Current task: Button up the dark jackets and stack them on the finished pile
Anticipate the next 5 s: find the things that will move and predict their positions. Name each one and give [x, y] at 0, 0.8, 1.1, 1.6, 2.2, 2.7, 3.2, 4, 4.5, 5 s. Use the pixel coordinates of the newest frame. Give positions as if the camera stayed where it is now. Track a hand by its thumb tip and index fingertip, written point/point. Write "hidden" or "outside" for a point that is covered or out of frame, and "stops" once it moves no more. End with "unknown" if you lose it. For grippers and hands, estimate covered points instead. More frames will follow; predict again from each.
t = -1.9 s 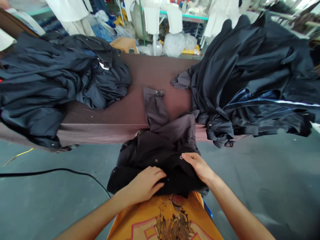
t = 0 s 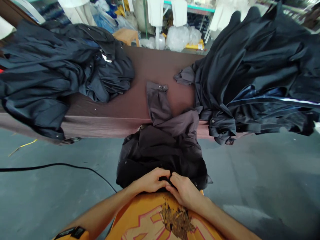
dark gray jacket: [163, 148] [164, 148] [165, 149] [163, 148] [157, 149] [158, 149] [161, 141] [167, 130] [164, 134] [161, 136]
left hand: [169, 184]/[165, 184] [175, 179]/[174, 179] [155, 177]/[155, 178] [154, 182]/[155, 181] [159, 198]/[154, 202] [154, 173]/[156, 173] [164, 166]/[166, 165] [165, 145]/[160, 148] [160, 156]/[164, 148] [157, 159]/[166, 151]
right hand: [168, 186]/[170, 188] [175, 177]/[179, 181] [187, 174]/[197, 182] [160, 179]/[156, 168] [161, 157]/[162, 161] [163, 162]/[172, 171] [174, 143]/[174, 151] [170, 144]/[169, 149] [154, 163]/[161, 161] [156, 160]/[162, 163]

